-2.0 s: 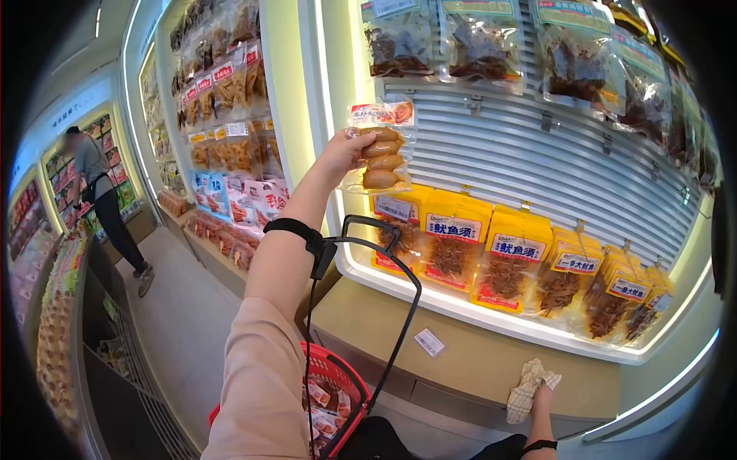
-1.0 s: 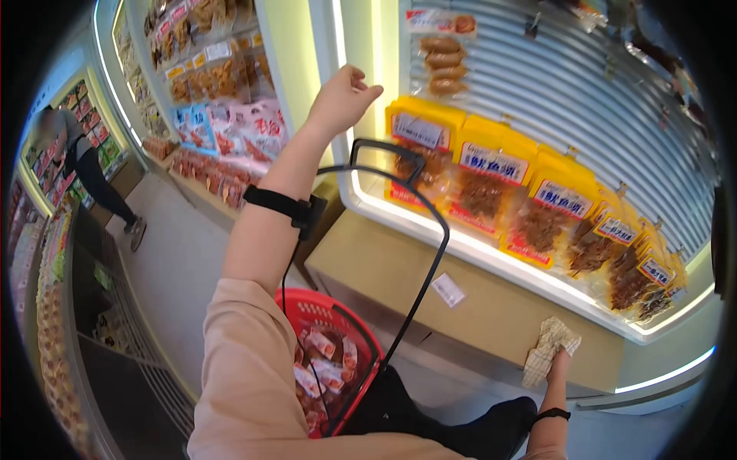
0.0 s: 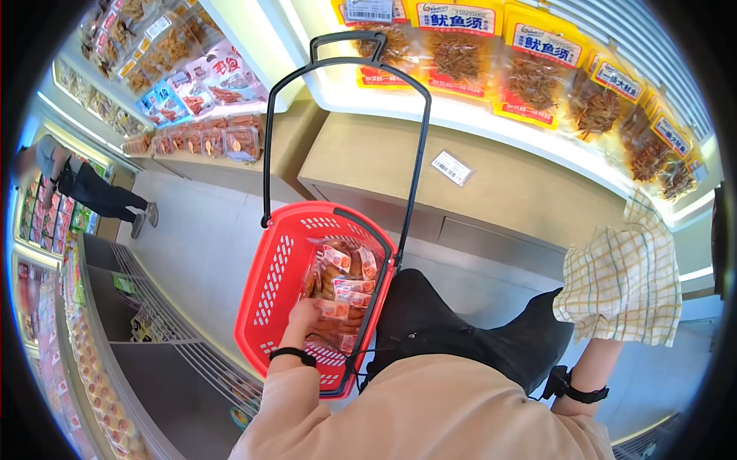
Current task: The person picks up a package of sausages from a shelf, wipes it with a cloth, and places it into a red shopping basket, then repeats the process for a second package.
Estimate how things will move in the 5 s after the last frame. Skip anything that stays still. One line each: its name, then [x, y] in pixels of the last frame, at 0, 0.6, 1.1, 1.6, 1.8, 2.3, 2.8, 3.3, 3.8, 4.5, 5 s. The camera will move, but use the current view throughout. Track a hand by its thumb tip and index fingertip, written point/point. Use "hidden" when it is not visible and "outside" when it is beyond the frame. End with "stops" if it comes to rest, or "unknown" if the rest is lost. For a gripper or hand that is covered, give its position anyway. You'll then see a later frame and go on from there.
clear sausage package with red-white label: [329, 322] [501, 246] [511, 233] [514, 261] [514, 271] [502, 230] [508, 234] [494, 287] [466, 356] [545, 261] [514, 240]
white checkered cloth: [622, 279] [533, 270] [593, 250] [517, 229] [546, 180] [550, 191] [548, 214] [544, 232] [523, 290] [576, 262] [597, 265]
left hand: [320, 308]/[314, 304] [499, 216]/[491, 190] [487, 212]/[507, 191] [499, 228]/[513, 200] [508, 239]/[519, 212] [487, 200]/[487, 165] [490, 219]/[519, 203] [475, 228]/[524, 231] [501, 331]/[504, 335] [507, 252]/[554, 244] [481, 195]/[529, 208]
right hand: [632, 266]/[632, 250] [519, 254]/[523, 212] [569, 256]/[576, 223] [483, 277]/[494, 213] [507, 228]/[509, 162] [547, 194]/[537, 171] [539, 209]/[537, 193] [538, 238]/[533, 217] [521, 309]/[516, 290] [578, 244]/[578, 225] [602, 259]/[609, 233]

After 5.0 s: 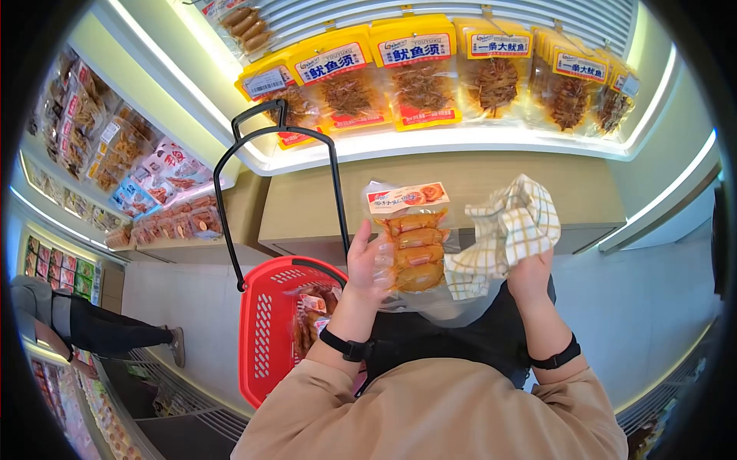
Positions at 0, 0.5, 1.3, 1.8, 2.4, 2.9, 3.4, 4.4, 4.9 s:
clear sausage package with red-white label: [415, 242] [408, 202] [391, 204] [366, 204] [363, 197] [355, 204] [421, 202] [371, 201] [371, 218]
white checkered cloth: [510, 233] [423, 232] [408, 208] [421, 226] [386, 221] [472, 249] [425, 267] [371, 224] [462, 198]
left hand: [366, 215]/[424, 209] [378, 225]/[416, 202] [389, 223]/[411, 207] [352, 211]/[383, 189] [349, 211]/[380, 187] [332, 207]/[361, 185] [362, 215]/[394, 200] [356, 228]/[379, 200] [339, 229]/[363, 195]
right hand: [513, 226]/[514, 198] [409, 277]/[403, 238] [397, 233]/[388, 193] [422, 257]/[412, 228] [394, 268]/[377, 235] [486, 216]/[465, 211] [415, 267]/[411, 249] [374, 264]/[359, 223] [449, 219]/[439, 193]

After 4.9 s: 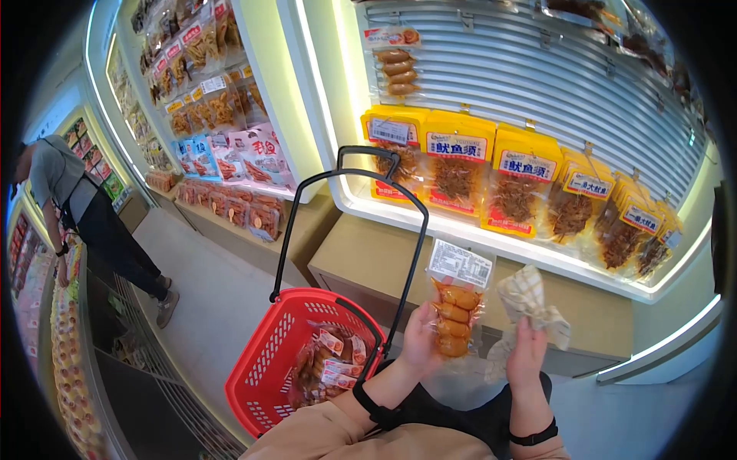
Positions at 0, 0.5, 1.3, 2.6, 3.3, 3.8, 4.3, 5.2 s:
clear sausage package with red-white label: [456, 301] [446, 282] [458, 308] [432, 288] [440, 279] [448, 249] [360, 53] [368, 56]
white checkered cloth: [530, 310] [465, 316] [509, 332] [457, 265] [493, 312] [500, 308] [511, 322] [511, 320]
left hand: [428, 300]/[454, 278] [434, 298]/[446, 273] [430, 284]/[453, 274] [425, 280]/[446, 271] [405, 250]/[441, 246] [450, 280]/[446, 244] [361, 58]/[350, 50] [366, 56]/[357, 56]
right hand: [516, 323]/[512, 300] [449, 333]/[449, 307] [489, 330]/[497, 305] [438, 292]/[434, 293] [472, 307]/[472, 288] [472, 301]/[483, 294] [522, 297]/[521, 301] [520, 298]/[517, 303]

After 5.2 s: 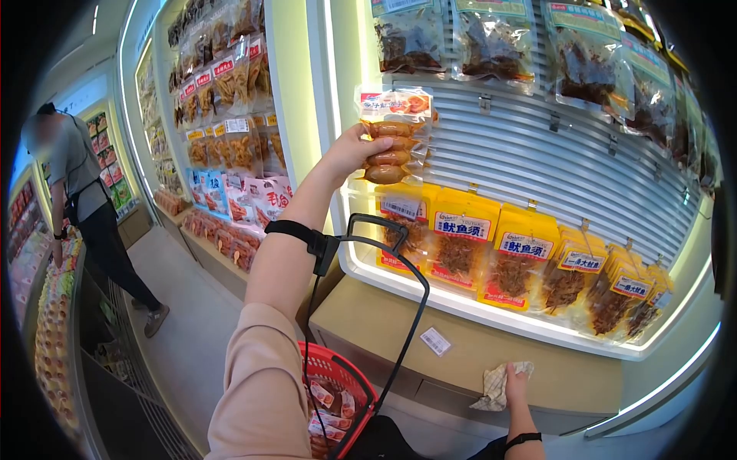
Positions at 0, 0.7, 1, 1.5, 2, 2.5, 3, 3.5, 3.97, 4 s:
clear sausage package with red-white label: [391, 136] [404, 141] [411, 138] stops
clear sausage package with red-white label: hidden hidden hidden hidden hidden [302, 396] [431, 401] [446, 395] [436, 365] [436, 366]
white checkered cloth: [500, 385] [499, 385] [499, 385] [522, 383] [514, 390] [521, 381] [459, 383] [475, 377] [466, 385] [464, 388]
left hand: [391, 138]/[381, 134] [404, 142]/[391, 143] [403, 158]/[374, 148] [288, 407]/[280, 401] [293, 415]/[286, 409] [288, 382]/[286, 385] [436, 384]/[452, 373] [441, 374]/[461, 360] [417, 353]/[447, 341] [412, 349]/[443, 338]
right hand: [510, 365]/[506, 369] [510, 364]/[508, 368] [510, 365]/[509, 367] [551, 376]/[542, 367] [550, 393]/[538, 369] [548, 394]/[539, 362] [440, 409]/[433, 384] [446, 400]/[437, 383] [434, 420]/[436, 390] [433, 426]/[433, 397]

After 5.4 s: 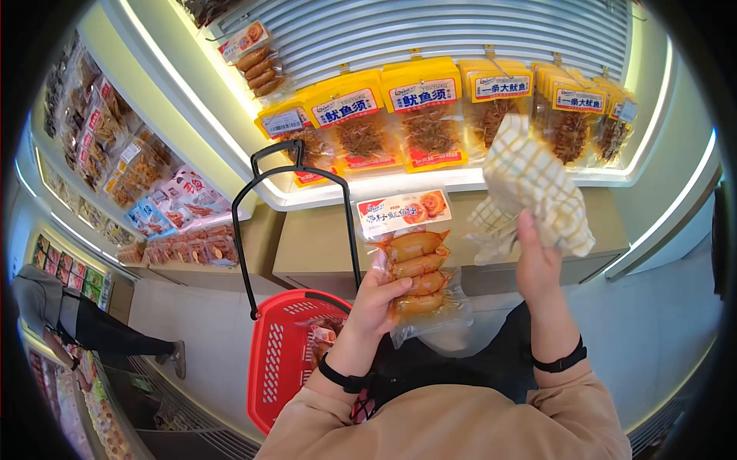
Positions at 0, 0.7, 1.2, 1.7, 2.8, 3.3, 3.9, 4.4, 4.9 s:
clear sausage package with red-white label: [413, 262] [355, 253] [317, 250] [282, 238] hidden [245, 249] [157, 314] [160, 314] [147, 126]
white checkered cloth: [530, 193] [374, 216] [364, 229] [361, 232] [427, 250] [441, 260] [473, 267] stops
left hand: [413, 281]/[408, 234] [393, 271]/[368, 223] [321, 252]/[334, 221] [293, 246]/[305, 217] unknown
right hand: [514, 216]/[500, 194] [367, 257]/[357, 226] [354, 271]/[348, 243] [350, 265]/[353, 250] [461, 210]/[434, 206] [446, 218]/[445, 232] [477, 232]/[476, 245] [476, 233]/[479, 249] [473, 236]/[474, 251]

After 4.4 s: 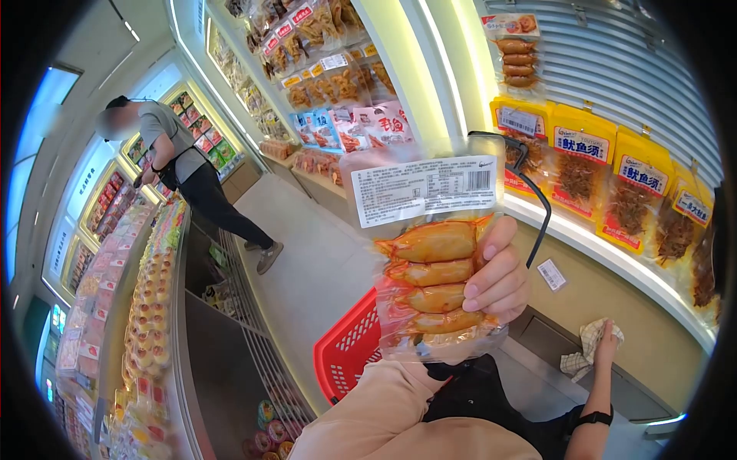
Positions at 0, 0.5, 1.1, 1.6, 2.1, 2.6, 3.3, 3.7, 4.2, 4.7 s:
clear sausage package with red-white label: [431, 253] [506, 70] [495, 42] [497, 43] [514, 48] hidden hidden hidden [526, 51] [526, 51]
clear sausage package with red-white label: hidden hidden hidden hidden hidden hidden [423, 368] [422, 366] [529, 304] [581, 331]
white checkered cloth: [588, 347] [590, 348] [591, 346] [591, 346] [591, 345] [591, 346] [595, 347] [594, 344] [575, 332] [621, 347]
left hand: [486, 244]/[484, 253] [487, 65]/[478, 62] [478, 36]/[472, 38] [475, 30]/[477, 39] [500, 41]/[489, 57] [458, 200]/[457, 203] [424, 375]/[422, 367] [412, 360]/[414, 360] [504, 287]/[517, 283] [570, 315]/[586, 305]
right hand: [611, 320]/[601, 336] [608, 322]/[598, 335] [610, 320]/[601, 333] [609, 321]/[600, 337] [609, 320]/[599, 333] [609, 323]/[603, 338] [613, 325]/[607, 334] [614, 322]/[602, 327] [568, 336]/[563, 314] [621, 349]/[622, 330]

